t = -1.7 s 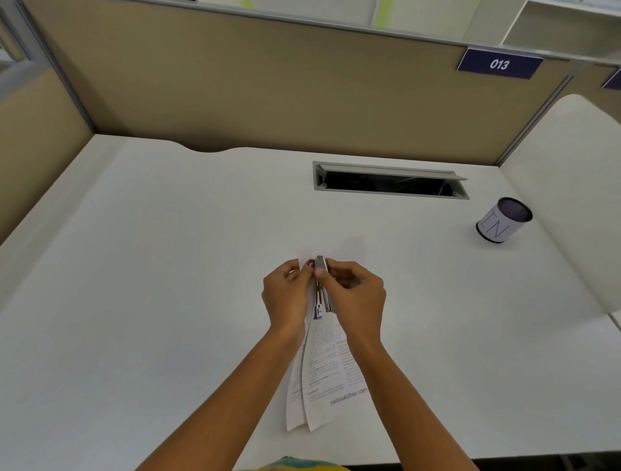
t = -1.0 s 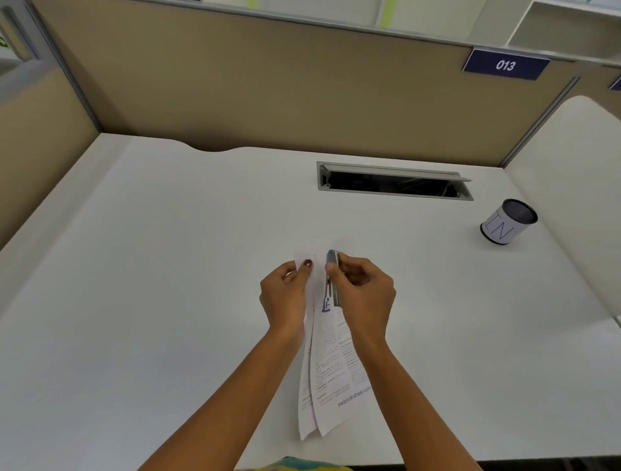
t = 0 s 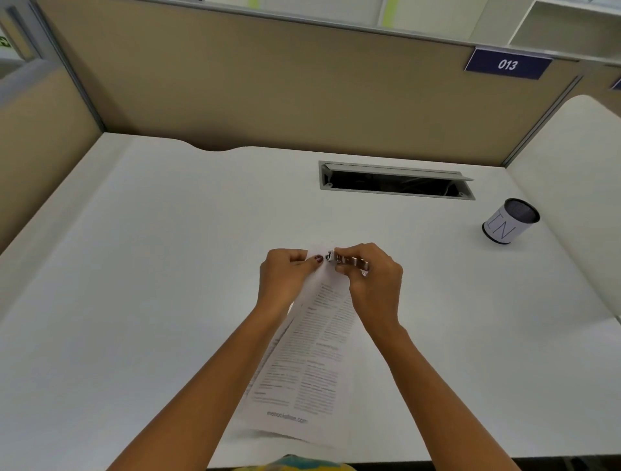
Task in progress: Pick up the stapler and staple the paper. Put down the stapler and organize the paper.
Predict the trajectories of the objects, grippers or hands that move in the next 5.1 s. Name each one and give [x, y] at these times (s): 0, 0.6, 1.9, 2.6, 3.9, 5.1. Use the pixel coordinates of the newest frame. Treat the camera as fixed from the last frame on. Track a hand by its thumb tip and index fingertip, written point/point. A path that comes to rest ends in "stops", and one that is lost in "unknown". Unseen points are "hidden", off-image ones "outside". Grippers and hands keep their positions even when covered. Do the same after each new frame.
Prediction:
printed paper sheets: [310, 350] [302, 343] [298, 334] [300, 320] stops
small silver stapler with blue tips: [350, 261] [345, 283] [407, 330] hidden hidden [416, 337]
left hand: [321, 255]/[316, 269] [323, 254]/[316, 265] [247, 266]/[240, 268] [302, 305]/[292, 278] [309, 302]/[301, 278] [429, 277]/[422, 253]
right hand: [344, 264]/[339, 252] [343, 272]/[343, 260] [414, 308]/[417, 314] [393, 301]/[394, 295] [405, 299]/[402, 298] [537, 240]/[531, 233]

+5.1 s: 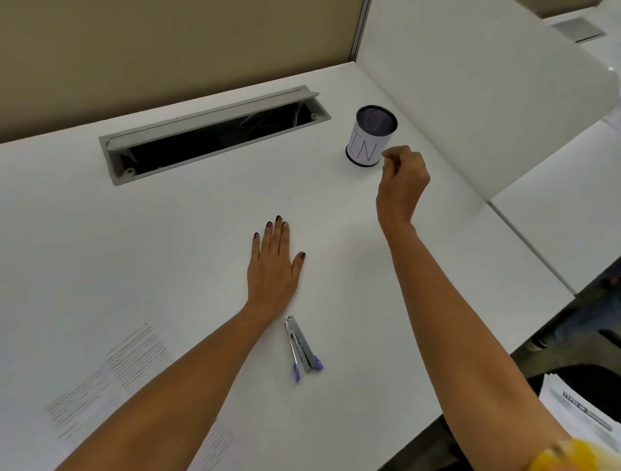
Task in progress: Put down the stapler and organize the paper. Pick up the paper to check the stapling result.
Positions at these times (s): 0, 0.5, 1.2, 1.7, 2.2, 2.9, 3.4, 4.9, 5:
printed paper sheets: [136, 403] [136, 403] [136, 403] [136, 403] [136, 403] [136, 403] [132, 437] outside outside
left hand: [298, 253]/[282, 224] [297, 251]/[281, 224] [296, 250]/[282, 223] [296, 250]/[282, 223] [280, 262]/[269, 233] [104, 417]/[60, 399] outside outside outside
right hand: [396, 162]/[388, 155] [406, 107]/[394, 98] [406, 109]/[395, 101] [401, 123]/[393, 115] [332, 205]/[329, 200] [195, 358]/[200, 337] [156, 419]/[190, 377] [109, 394]/[92, 397] [97, 394]/[83, 396]

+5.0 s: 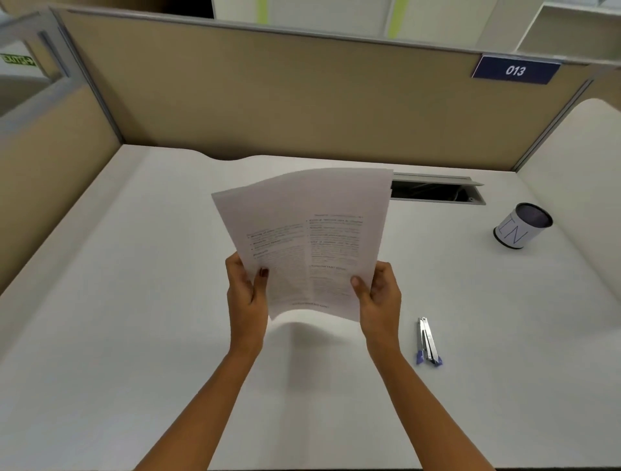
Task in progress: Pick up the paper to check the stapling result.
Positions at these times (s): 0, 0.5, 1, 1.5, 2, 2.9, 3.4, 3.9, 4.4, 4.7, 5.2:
printed paper sheets: [307, 243] [314, 270] [316, 279] [289, 241] [320, 258] [321, 287] [320, 283] [308, 267] [310, 255] [309, 245] [314, 237]
small silver stapler with blue tips: [427, 342] [427, 342] [427, 342] [427, 342] [427, 342] [427, 342] [427, 342] [423, 337] [406, 326] [392, 316] [383, 324]
left hand: [265, 268]/[255, 252] [266, 272]/[268, 264] [276, 286]/[275, 277] [273, 277]/[266, 264] [235, 270]/[231, 259] [255, 295]/[257, 287] [260, 296]/[260, 290] [266, 302]/[263, 294] [277, 296]/[273, 286] [277, 288]/[271, 278] [282, 285]/[277, 273]
right hand: [352, 277]/[360, 269] [358, 285]/[358, 268] [350, 296]/[352, 279] [333, 305]/[337, 289] [389, 285]/[387, 275] [380, 307]/[381, 296] [386, 288]/[382, 288] [412, 320]/[439, 322] [402, 321]/[397, 328] [398, 310]/[391, 310] [385, 314]/[371, 315]

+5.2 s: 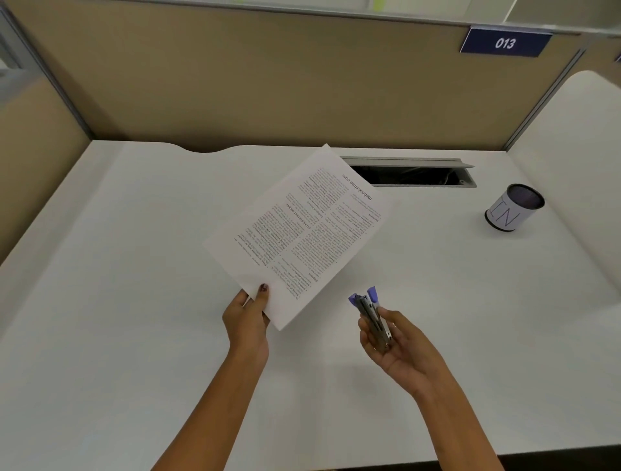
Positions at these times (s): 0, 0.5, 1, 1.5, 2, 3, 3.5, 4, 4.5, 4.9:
printed paper sheets: [299, 233] [304, 230] [302, 222] [298, 212] [319, 215] [320, 216] [317, 226] [320, 228] [329, 251] [324, 275]
small silver stapler with blue tips: [374, 320] [365, 332] [361, 339] [327, 341] [323, 342] [339, 340] [421, 319] [422, 320] [425, 337] [425, 337]
left hand: [266, 286]/[261, 273] [268, 281]/[263, 270] [269, 277]/[262, 266] [271, 272]/[264, 262] [281, 274]/[274, 265] [283, 276]/[272, 263] [279, 282]/[272, 268] [280, 283]/[274, 270] [270, 270]/[277, 265] [265, 238]/[279, 235]
right hand: [375, 312]/[362, 312] [366, 322]/[349, 316] [362, 304]/[337, 314] [314, 315]/[310, 309] [308, 319]/[307, 307] [328, 315]/[327, 304] [407, 310]/[422, 309] [411, 315]/[428, 314] [410, 255]/[430, 234] [360, 259]/[352, 243]

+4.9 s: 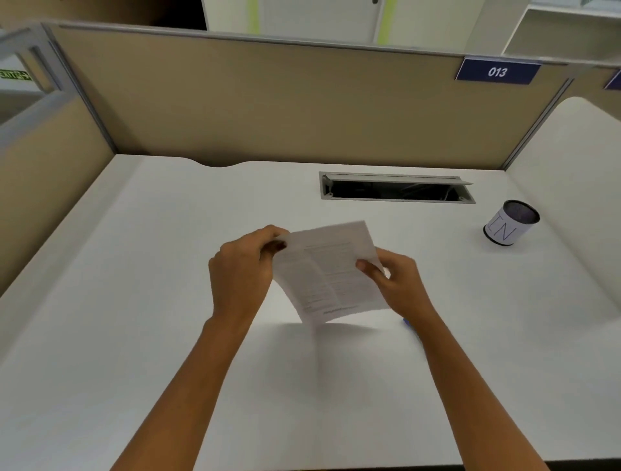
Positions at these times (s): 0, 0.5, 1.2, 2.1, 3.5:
printed paper sheets: [325, 274] [321, 257] [318, 275] [318, 236] [289, 194]
left hand: [272, 238]/[285, 235] [268, 253]/[275, 252] [273, 284]/[277, 276] [270, 270]/[277, 266] [258, 203]/[253, 198]
right hand: [358, 261]/[352, 246] [364, 264]/[360, 259] [345, 295]/[348, 285] [350, 281]/[352, 275] [309, 209]/[321, 200]

